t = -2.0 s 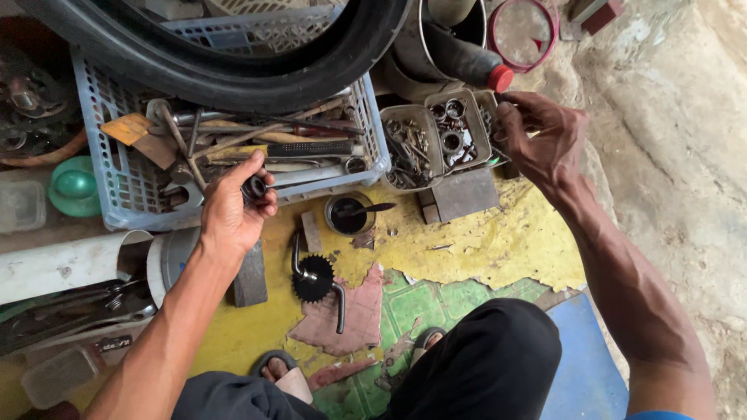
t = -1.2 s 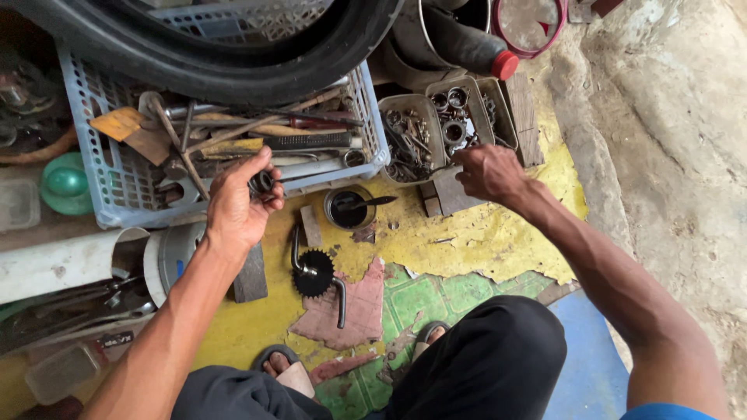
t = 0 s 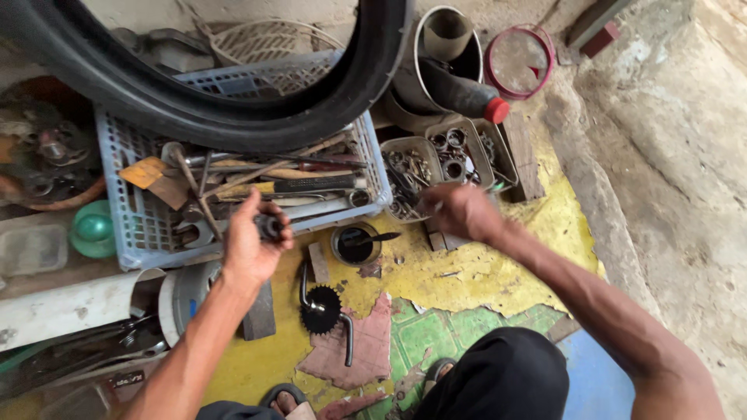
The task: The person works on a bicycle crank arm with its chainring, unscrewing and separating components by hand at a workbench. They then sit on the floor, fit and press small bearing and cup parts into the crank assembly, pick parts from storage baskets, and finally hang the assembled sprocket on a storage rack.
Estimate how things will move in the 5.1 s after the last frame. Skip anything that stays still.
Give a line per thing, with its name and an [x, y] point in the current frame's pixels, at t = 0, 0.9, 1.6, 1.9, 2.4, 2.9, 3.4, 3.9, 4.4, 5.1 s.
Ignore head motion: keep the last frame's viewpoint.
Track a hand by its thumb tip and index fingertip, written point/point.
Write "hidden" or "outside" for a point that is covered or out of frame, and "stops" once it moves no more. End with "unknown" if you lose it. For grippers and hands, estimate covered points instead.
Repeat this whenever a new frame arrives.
black bearing cups and rings: [268, 226] [342, 272] [271, 252] [73, 389] outside hidden hidden hidden hidden outside
left hand: [254, 190]/[270, 211] [331, 217]/[348, 239] [226, 203]/[272, 224] [6, 330]/[71, 345] outside unknown
right hand: [427, 206]/[417, 193] [337, 288]/[327, 247] [214, 315]/[168, 251] outside unknown

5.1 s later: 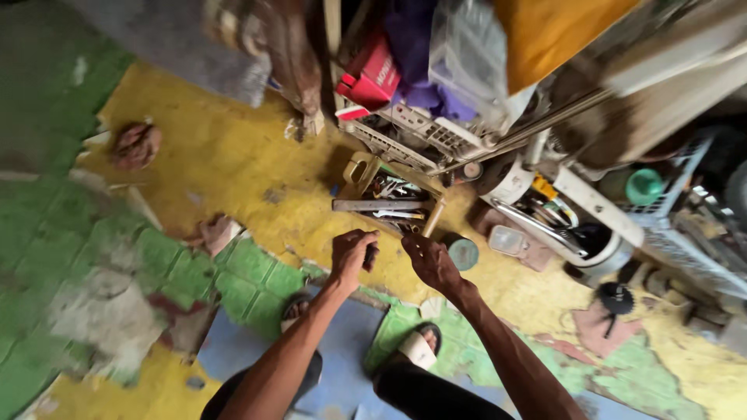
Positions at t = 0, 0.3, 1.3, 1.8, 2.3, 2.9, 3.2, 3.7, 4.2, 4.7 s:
black bearing cups and rings: [370, 255] [351, 212] [324, 165] hidden hidden [292, 157] [320, 166] [343, 163] [349, 167] [361, 168]
dirty gray rag: hidden [410, 141] [393, 150] [315, 177] [312, 194] [349, 151] [354, 159] [368, 188] stops
left hand: [377, 232]/[373, 244] [363, 187]/[358, 198] [335, 140]/[330, 155] [319, 145]/[323, 152] [317, 152]/[318, 164] [301, 131]/[300, 150] [337, 143]/[328, 159] [366, 140]/[356, 151] [376, 141]/[363, 157] [374, 144]/[382, 144]
right hand: [416, 239]/[413, 228] [402, 198]/[404, 186] [400, 131]/[402, 135] [313, 177]/[334, 145] [311, 186]/[324, 183] [344, 168]/[354, 141] [357, 179]/[367, 147] [384, 151]/[390, 137] [453, 94]/[447, 81] [396, 157]/[405, 150]

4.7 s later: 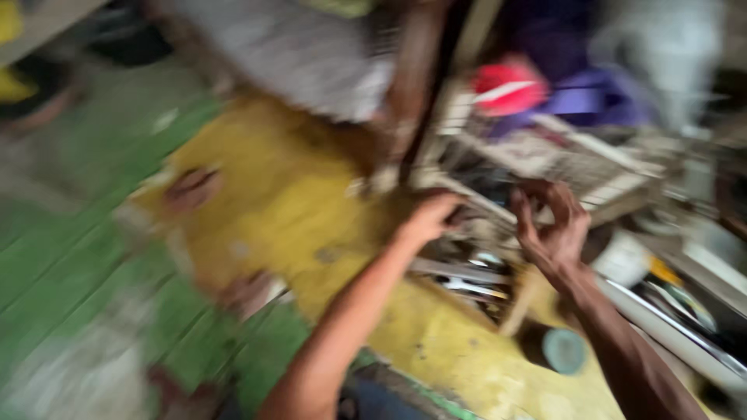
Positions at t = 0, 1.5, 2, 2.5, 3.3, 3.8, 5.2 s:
black bearing cups and rings: [456, 217] [488, 231] [505, 229] [552, 204] outside hidden outside
left hand: [478, 187]/[484, 190] [519, 200]/[512, 202] [538, 206]/[528, 209] [584, 183]/[571, 185] outside unknown
right hand: [518, 193]/[528, 187] [471, 242]/[484, 214] [503, 244]/[518, 210] [544, 222]/[546, 203] unknown

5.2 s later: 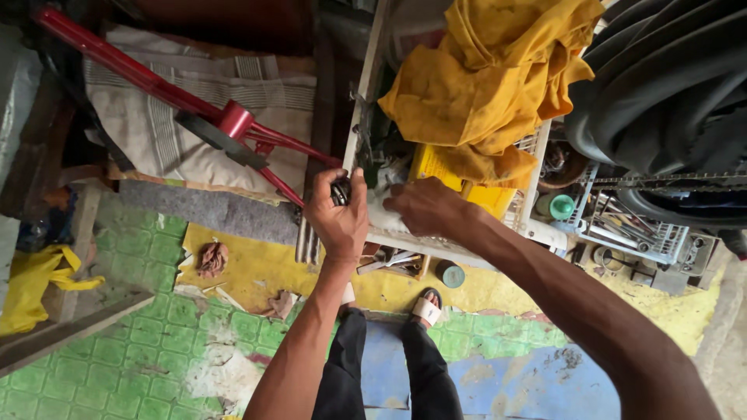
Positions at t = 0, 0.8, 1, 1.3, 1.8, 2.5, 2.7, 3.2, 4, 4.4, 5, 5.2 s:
black bearing cups and rings: [341, 190] [339, 191] [339, 191] [341, 191] [343, 191] [347, 188] [347, 188] [349, 190] [352, 186] [380, 246] [461, 339] [460, 341]
white plastic bag: [388, 201] [449, 115] [492, 105] [417, 182] [388, 207] [392, 207] stops
thin bent metal wire: hidden hidden hidden hidden hidden hidden hidden [385, 184] [453, 223] [469, 271] hidden hidden
left hand: [357, 171]/[342, 174] [355, 171]/[342, 168] [354, 171]/[342, 169] [355, 170]/[342, 171] [358, 171]/[346, 172] [362, 170]/[349, 171] [362, 170]/[349, 170] [362, 170]/[348, 169] [365, 170]/[353, 172] [411, 247]/[409, 237] [484, 339]/[481, 343] [473, 332]/[474, 332]
right hand: [403, 216]/[390, 203] [496, 128]/[488, 119] [536, 124]/[526, 117] [457, 202]/[451, 195] [413, 204]/[399, 176] [388, 196]/[387, 194] [389, 203]/[390, 200] [400, 198]/[399, 191] [470, 211]/[469, 218] [485, 274]/[485, 277] [498, 317]/[499, 312] [497, 325]/[493, 314]

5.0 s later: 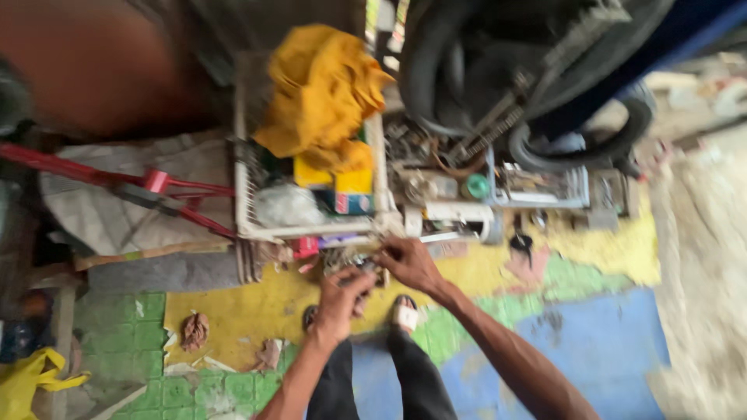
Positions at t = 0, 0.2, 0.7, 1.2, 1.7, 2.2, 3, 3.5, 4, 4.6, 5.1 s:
black bearing cups and rings: [350, 281] [354, 286] [371, 262] [364, 271] [358, 279] [383, 309] [429, 331] [429, 341] [494, 348] [556, 347] [512, 304]
thin bent metal wire: hidden hidden hidden hidden [381, 298] [398, 313] [452, 313] [463, 328] [515, 338] [520, 310] [523, 294]
left hand: [367, 276]/[367, 280] [362, 276]/[364, 276] [398, 253]/[392, 249] [530, 271]/[522, 268] [381, 275]/[375, 280] [395, 295]/[389, 304] [441, 314]/[443, 318] [421, 309]/[448, 328] [487, 322]/[514, 333] [553, 331]/[562, 331] [523, 297]/[521, 295]
right hand: [376, 259]/[379, 256] [378, 265]/[377, 260] [384, 266]/[381, 259] [363, 280]/[354, 275] [383, 304]/[384, 300] [407, 316]/[406, 312] [458, 310]/[455, 306] [472, 331]/[472, 328] [523, 343]/[522, 337] [577, 356]/[569, 337] [527, 296]/[523, 289]

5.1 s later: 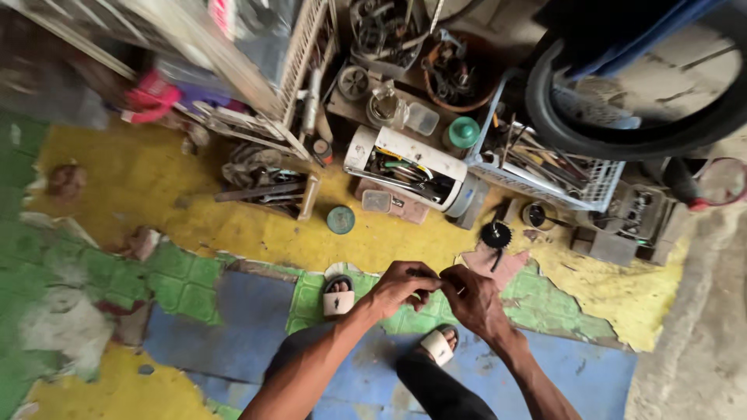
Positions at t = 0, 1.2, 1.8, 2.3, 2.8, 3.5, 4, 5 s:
black bearing cups and rings: [418, 288] [451, 234] [439, 230] [439, 229] [443, 228] [437, 226] [436, 228] hidden
thin bent metal wire: [441, 280] [467, 226] [470, 226] [455, 218] [451, 216] [446, 216] hidden hidden
left hand: [439, 284]/[439, 282] [472, 234]/[469, 234] [458, 225]/[453, 226] [454, 214]/[452, 218] [457, 207]/[454, 211] [452, 210]/[449, 212] [452, 212]/[447, 216] [445, 225]/[442, 229]
right hand: [445, 285]/[445, 274] [475, 210]/[475, 207] [487, 203]/[486, 205] [458, 213]/[457, 214] [451, 216]/[454, 211] [447, 216]/[451, 209] [444, 222]/[443, 215] [390, 232]/[390, 232]

